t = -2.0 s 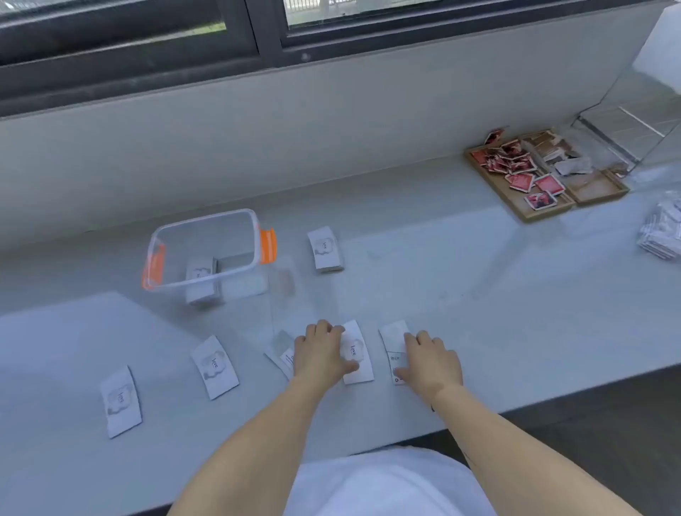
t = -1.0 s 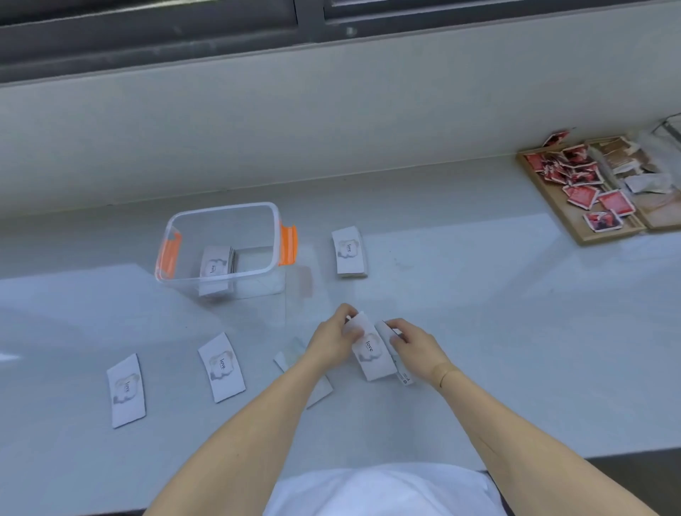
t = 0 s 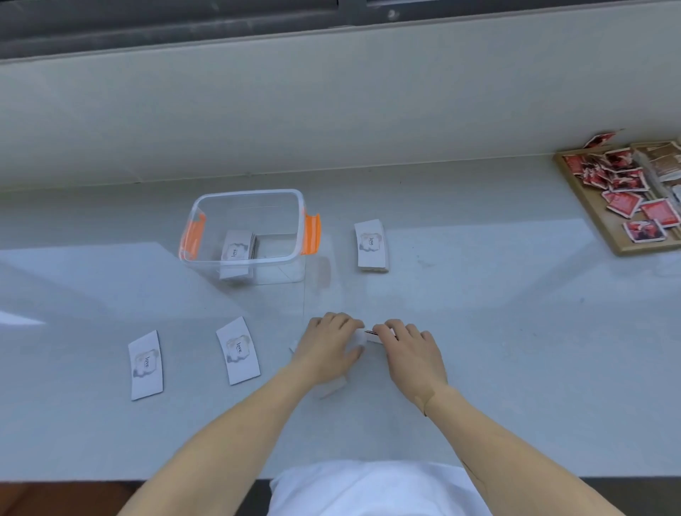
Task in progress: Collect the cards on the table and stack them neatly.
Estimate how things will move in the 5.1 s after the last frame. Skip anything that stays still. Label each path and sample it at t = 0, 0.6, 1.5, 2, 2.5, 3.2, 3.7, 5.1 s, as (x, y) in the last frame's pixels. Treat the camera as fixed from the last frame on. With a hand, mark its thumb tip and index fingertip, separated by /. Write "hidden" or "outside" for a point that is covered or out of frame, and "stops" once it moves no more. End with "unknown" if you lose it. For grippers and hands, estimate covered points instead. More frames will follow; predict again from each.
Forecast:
white printed card: (325, 382) (322, 361) hidden hidden hidden hidden hidden hidden
white printed card: (238, 350) (238, 350) (238, 350) (238, 350) (241, 356) (361, 326) hidden hidden
white printed card: (146, 365) (146, 365) (146, 365) (146, 365) (146, 365) (146, 365) (146, 365) (148, 382)
left hand: (359, 344)/(360, 324) (300, 355)/(314, 335) (355, 343)/(385, 327) (256, 341)/(294, 317) (225, 352)/(250, 330) (343, 324)/(368, 318) (361, 339)/(391, 326) (153, 386)/(156, 346)
right hand: (401, 351)/(380, 331) (386, 348)/(377, 317) (385, 355)/(387, 307) (392, 355)/(375, 320) (388, 351)/(376, 313) (388, 363)/(383, 308) (389, 354)/(389, 302) (391, 353)/(379, 319)

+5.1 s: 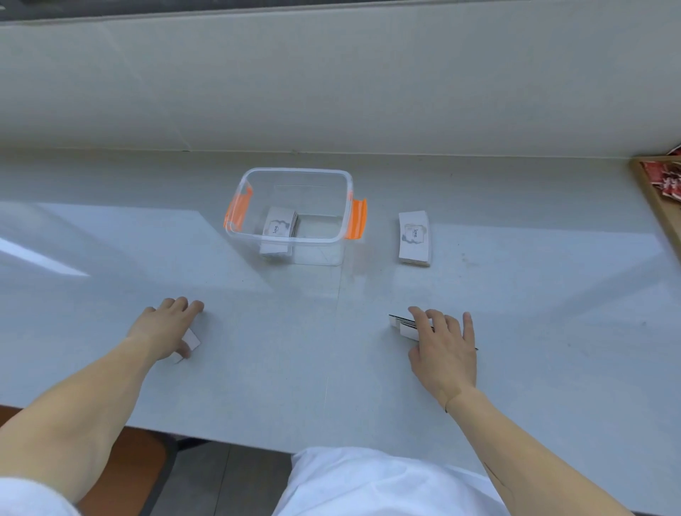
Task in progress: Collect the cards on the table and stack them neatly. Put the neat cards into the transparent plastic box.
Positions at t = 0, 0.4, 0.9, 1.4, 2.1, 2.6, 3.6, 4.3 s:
white printed card: (406, 328) (407, 327) (408, 328) (415, 334) (405, 329) (413, 333) (414, 341) (417, 273)
white printed card: (186, 344) (189, 347) (382, 288) (437, 299) hidden hidden hidden hidden
left hand: (190, 348)/(195, 310) (197, 336)/(190, 324) (376, 291)/(371, 290) (421, 311)/(429, 282) (383, 320)/(397, 308) (409, 339)/(413, 327) (401, 350)/(413, 333) (400, 276)/(403, 270)
right hand: (425, 349)/(416, 313) (424, 347)/(416, 311) (425, 351)/(425, 299) (422, 346)/(427, 301) (419, 352)/(426, 345) (432, 340)/(427, 330) (424, 358)/(423, 342) (412, 270)/(414, 268)

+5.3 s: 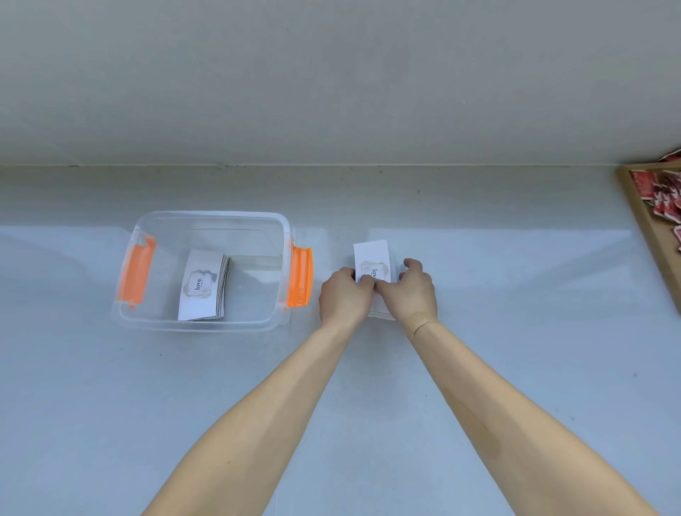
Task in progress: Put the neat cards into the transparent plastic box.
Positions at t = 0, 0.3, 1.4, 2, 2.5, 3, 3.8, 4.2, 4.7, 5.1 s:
white printed card: (373, 273) (372, 290) (218, 463) (224, 454) (227, 455) (228, 456) (272, 463) (273, 461) (269, 459) (257, 466)
stack of white cards: (382, 301) (395, 316) hidden hidden hidden hidden hidden hidden hidden hidden
left hand: (362, 276)/(365, 286) (360, 299)/(368, 299) (218, 477)/(218, 435) (179, 491)/(176, 416) outside/(194, 434) (201, 514)/(202, 426) (240, 488)/(247, 430) (238, 490)/(246, 428) (236, 483)/(242, 422) (229, 480)/(239, 420)
right hand: (373, 280)/(406, 263) (368, 302)/(383, 291) (247, 477)/(225, 444) (243, 483)/(234, 442) (250, 486)/(240, 452) (247, 488)/(241, 455) (270, 493)/(296, 431) (318, 493)/(340, 446) (292, 478)/(314, 435) (249, 485)/(284, 432)

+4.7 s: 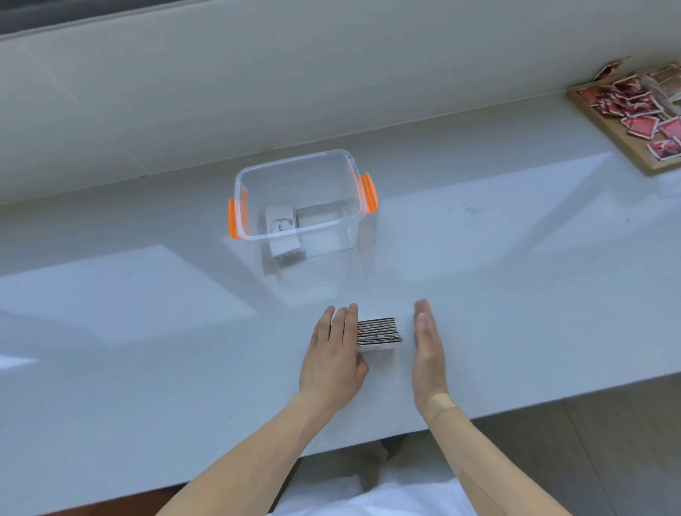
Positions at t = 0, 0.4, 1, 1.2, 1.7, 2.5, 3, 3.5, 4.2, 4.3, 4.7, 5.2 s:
white printed card: (377, 333) (371, 334) (355, 346) (348, 341) (349, 354) (336, 347) (331, 342) (340, 334) (334, 319) (332, 307) (317, 244) (313, 202)
left hand: (355, 360)/(348, 310) (349, 358)/(346, 307) (337, 360)/(337, 340) (332, 360)/(330, 340) (328, 367)/(330, 347) (320, 358)/(326, 337) (321, 356)/(322, 316) (339, 362)/(320, 307) (331, 321)/(323, 279) (327, 302)/(316, 263) (304, 259)/(304, 246) (306, 202)/(305, 195)
right hand: (408, 316)/(409, 300) (373, 338)/(385, 305) (369, 358)/(366, 338) (367, 355)/(354, 333) (361, 365)/(354, 344) (345, 357)/(344, 341) (329, 356)/(330, 330) (326, 349)/(329, 324) (327, 334)/(333, 317) (325, 320)/(331, 303) (320, 252)/(314, 231) (313, 204)/(309, 192)

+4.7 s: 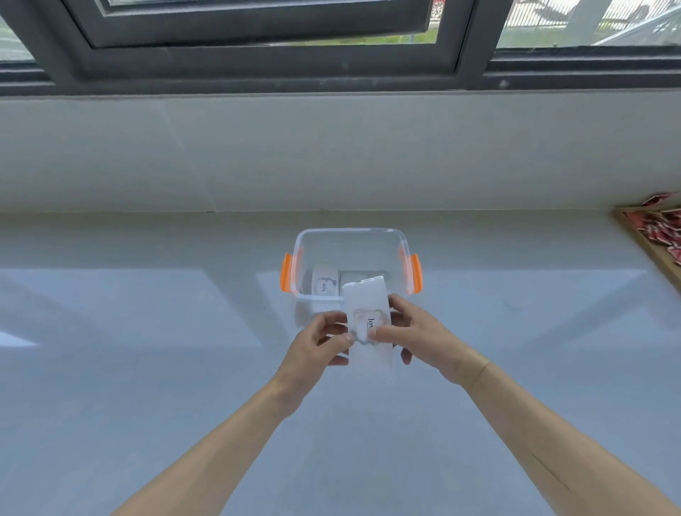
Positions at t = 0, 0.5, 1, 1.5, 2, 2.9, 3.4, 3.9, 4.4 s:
white printed card: (368, 322) (370, 282) (358, 265) (371, 281) (377, 285) (377, 287) (378, 287) stops
left hand: (354, 336)/(353, 319) (365, 282)/(361, 271) (354, 260)/(346, 264) (370, 285)/(366, 281) (373, 284)/(372, 284) (377, 288)/(369, 289) stops
right hand: (370, 332)/(367, 309) (372, 285)/(368, 270) (390, 248)/(392, 226) (388, 253)/(382, 231) (388, 253)/(381, 230) (391, 251)/(387, 225) (389, 252)/(387, 227) (391, 252)/(392, 226) (394, 247)/(394, 221)

